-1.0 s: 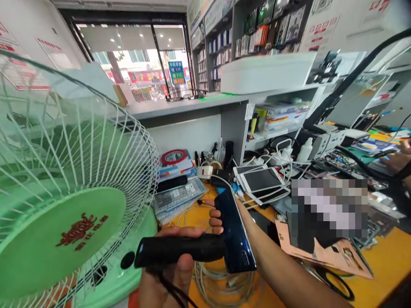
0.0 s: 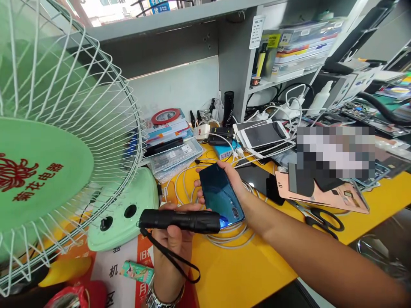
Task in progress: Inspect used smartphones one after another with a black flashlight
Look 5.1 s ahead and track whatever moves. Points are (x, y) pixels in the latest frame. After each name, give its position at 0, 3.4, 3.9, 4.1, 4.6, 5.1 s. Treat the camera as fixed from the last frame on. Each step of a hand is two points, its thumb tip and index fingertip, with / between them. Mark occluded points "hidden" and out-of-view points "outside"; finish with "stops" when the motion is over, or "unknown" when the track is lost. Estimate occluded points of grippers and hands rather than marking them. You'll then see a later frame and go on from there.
black flashlight: (180, 222) hidden hidden hidden (166, 218) (162, 219)
blue smartphone: (221, 196) (274, 146) stops
white smartphone: (264, 134) (260, 133) (254, 106) (245, 118) (222, 151) (211, 160)
right hand: (217, 164)/(197, 173) (236, 127)/(238, 123) (253, 89)/(256, 85) unknown

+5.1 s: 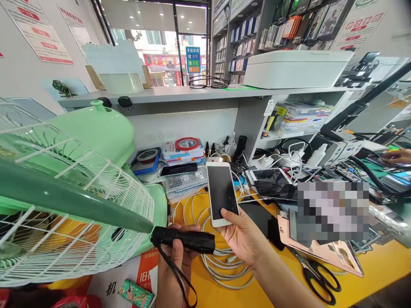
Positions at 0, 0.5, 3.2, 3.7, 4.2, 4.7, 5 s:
black flashlight: (183, 240) (179, 263) hidden (194, 292) (197, 272) (192, 246) (186, 246)
white smartphone: (222, 191) (211, 198) (220, 212) stops
left hand: (181, 238)/(178, 229) (190, 270)/(177, 257) unknown

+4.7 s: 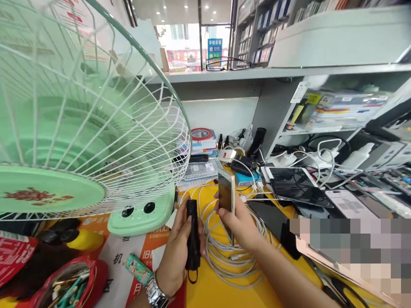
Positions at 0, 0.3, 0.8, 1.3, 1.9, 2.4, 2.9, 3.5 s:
black flashlight: (192, 234) (186, 233) (188, 234) (183, 226) (183, 226) (182, 225) (183, 220) (188, 250)
white smartphone: (226, 202) (225, 203) (214, 215) (206, 215) (205, 216) (204, 217) (200, 222) (202, 203)
left hand: (193, 214)/(188, 199) (186, 213)/(188, 200) (191, 216)/(196, 206) (200, 230)/(200, 241) (197, 231)/(198, 241) (193, 230)/(195, 247) (196, 228)/(205, 213) (177, 218)/(184, 204)
right hand: (220, 209)/(217, 197) (221, 213)/(226, 182) (215, 216)/(218, 187) (212, 217)/(211, 190) (214, 215)/(210, 192) (215, 215)/(209, 194) (213, 217)/(203, 201) (225, 206)/(217, 189)

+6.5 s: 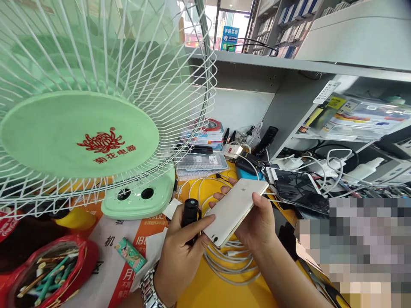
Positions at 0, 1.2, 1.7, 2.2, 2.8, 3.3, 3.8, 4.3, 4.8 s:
black flashlight: (190, 219) (190, 226) (192, 247) (190, 236) (188, 225) (188, 232) (188, 231) (184, 224) (183, 223)
white smartphone: (234, 210) (222, 225) (215, 200) (303, 167) (294, 166) (291, 174) (289, 170) stops
left hand: (205, 227)/(216, 217) (218, 257)/(218, 234) (193, 211)/(195, 227) unknown
right hand: (254, 194)/(234, 181) (233, 196)/(204, 206) (241, 189)/(236, 196) (310, 167)/(302, 174) (308, 167)/(301, 173) (308, 174)/(306, 179) unknown

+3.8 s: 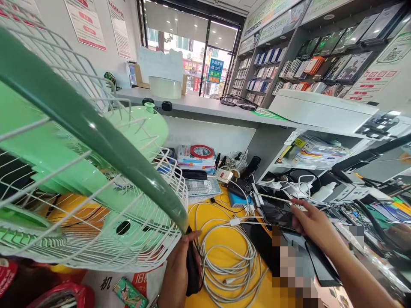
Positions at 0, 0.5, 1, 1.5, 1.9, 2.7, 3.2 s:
left hand: (186, 232)/(198, 232) (191, 233)/(179, 220) (192, 234)/(180, 218) (192, 235)/(183, 220) (192, 236)/(185, 223) (192, 238)/(183, 220) (194, 240)/(184, 220)

